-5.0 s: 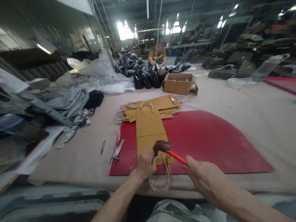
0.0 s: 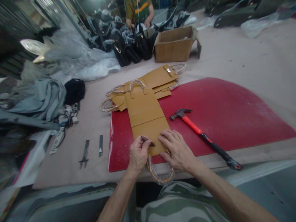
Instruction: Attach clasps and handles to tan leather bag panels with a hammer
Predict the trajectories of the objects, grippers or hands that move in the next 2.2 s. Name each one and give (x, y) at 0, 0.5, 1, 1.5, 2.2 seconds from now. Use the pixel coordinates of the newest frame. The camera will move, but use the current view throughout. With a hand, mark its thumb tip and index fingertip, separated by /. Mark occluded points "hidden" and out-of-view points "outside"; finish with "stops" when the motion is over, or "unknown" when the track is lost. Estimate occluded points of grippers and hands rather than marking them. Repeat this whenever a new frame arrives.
claw hammer with orange and black handle: (201, 134) (201, 134) (201, 134) (200, 141) (263, 170)
thin round steel punch: (148, 141) (151, 146) (149, 142) (151, 144) (152, 145)
left hand: (149, 140)/(150, 141) (152, 145)/(155, 145) (153, 142)/(154, 144) (153, 144)/(155, 147) (154, 145)/(157, 144)
right hand: (162, 153)/(158, 139) (163, 153)/(159, 139) (168, 148)/(166, 139) (195, 143)/(199, 145) (216, 164)/(217, 170)

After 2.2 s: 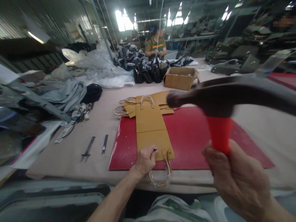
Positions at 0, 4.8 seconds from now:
claw hammer with orange and black handle: (223, 154) (198, 149)
thin round steel punch: (155, 149) (135, 124)
left hand: (155, 152)/(157, 152) (143, 103)/(142, 102)

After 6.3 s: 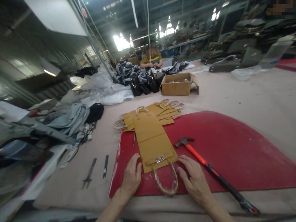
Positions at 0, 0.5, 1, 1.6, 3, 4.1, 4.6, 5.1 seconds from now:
tan leather bag panel with handles and silver clasp: (151, 138) (152, 144) (151, 143) (151, 143) (151, 143) (151, 143) (154, 148) hidden
two-pronged steel punch: (90, 173) (90, 173) (92, 163) (87, 168) (129, 171) (129, 170) (133, 177) (132, 184)
left hand: (139, 163)/(140, 156) (144, 169)/(146, 160) (95, 166)/(93, 165) (95, 172)/(92, 174) (136, 173)/(137, 169) (137, 172)/(138, 170) (140, 180)/(142, 177) (141, 186)/(142, 181)
right hand: (180, 167)/(178, 158) (174, 186)/(172, 172) (171, 184)/(171, 170) (174, 189)/(174, 173) (159, 175)/(159, 164) (159, 177)/(159, 166) (183, 207)/(185, 189) unknown

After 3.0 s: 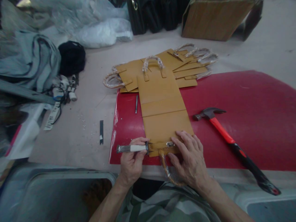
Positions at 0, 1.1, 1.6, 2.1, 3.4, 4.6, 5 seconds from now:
tan leather bag panel with handles and silver clasp: (164, 113) (164, 113) (168, 121) hidden (168, 123) (163, 131) (162, 137)
two-pronged steel punch: (134, 148) (134, 147) (140, 156) (141, 165) (131, 164) (136, 153) (135, 148)
left hand: (144, 149)/(145, 146) (144, 148)/(145, 145) (150, 158)/(151, 154) (152, 166)/(152, 159) (144, 166)/(146, 160) (146, 158)/(149, 153) (145, 153)/(147, 147)
right hand: (172, 151)/(172, 140) (173, 154)/(173, 142) (198, 185)/(202, 168) unknown

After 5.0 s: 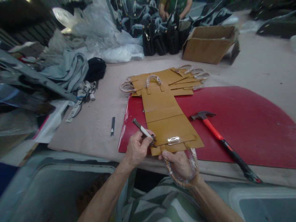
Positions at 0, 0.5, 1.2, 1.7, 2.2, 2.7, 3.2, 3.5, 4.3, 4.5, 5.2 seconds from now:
claw hammer with orange and black handle: (221, 139) (221, 139) (221, 139) (221, 139) (222, 140) (224, 137) (221, 141) (218, 144) (230, 144) stops
two-pronged steel punch: (144, 131) (142, 133) (147, 130) (153, 136) (156, 136) (156, 135) (156, 136) (155, 137) (152, 146) (141, 130) (162, 122)
left hand: (151, 137)/(153, 134) (149, 139)/(151, 135) (152, 136)/(154, 133) (155, 140)/(158, 138) (156, 142)/(159, 139) (156, 142)/(160, 140) (157, 142)/(160, 141) (156, 142)/(159, 140) (156, 145)/(159, 142) (151, 135)/(151, 131) (172, 127)/(172, 125)
right hand: (163, 151)/(161, 152) (162, 152)/(158, 157) (160, 145)/(158, 145) (168, 157)/(165, 152) (221, 146)/(223, 143) (219, 133)/(222, 143) unknown

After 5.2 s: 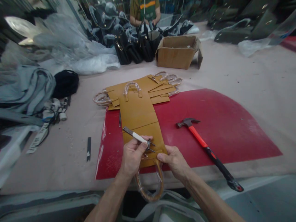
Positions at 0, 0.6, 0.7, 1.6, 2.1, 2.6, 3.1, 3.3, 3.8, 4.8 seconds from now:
claw hammer with orange and black handle: (206, 147) (206, 147) (206, 147) (206, 147) (206, 147) (206, 147) (210, 154) (249, 161) (244, 194) (204, 143)
two-pronged steel punch: (138, 138) (139, 138) (139, 139) (141, 139) (146, 142) (155, 148) (157, 146) (158, 145) (159, 147) (140, 137)
left hand: (148, 142)/(149, 139) (148, 143)/(149, 139) (148, 143)/(149, 140) (150, 144)/(151, 141) (152, 147)/(155, 144) (159, 153)/(161, 150) (159, 153)/(161, 153) (159, 153)/(162, 153) (159, 153)/(161, 154) (147, 140)/(148, 139)
right hand: (157, 155)/(156, 156) (156, 152)/(156, 155) (156, 152)/(155, 155) (159, 158)/(157, 158) (159, 158)/(158, 159) (191, 154)/(190, 150) (206, 150)/(203, 154) (234, 158)/(228, 167) (252, 201)/(247, 200) (162, 156)/(160, 148)

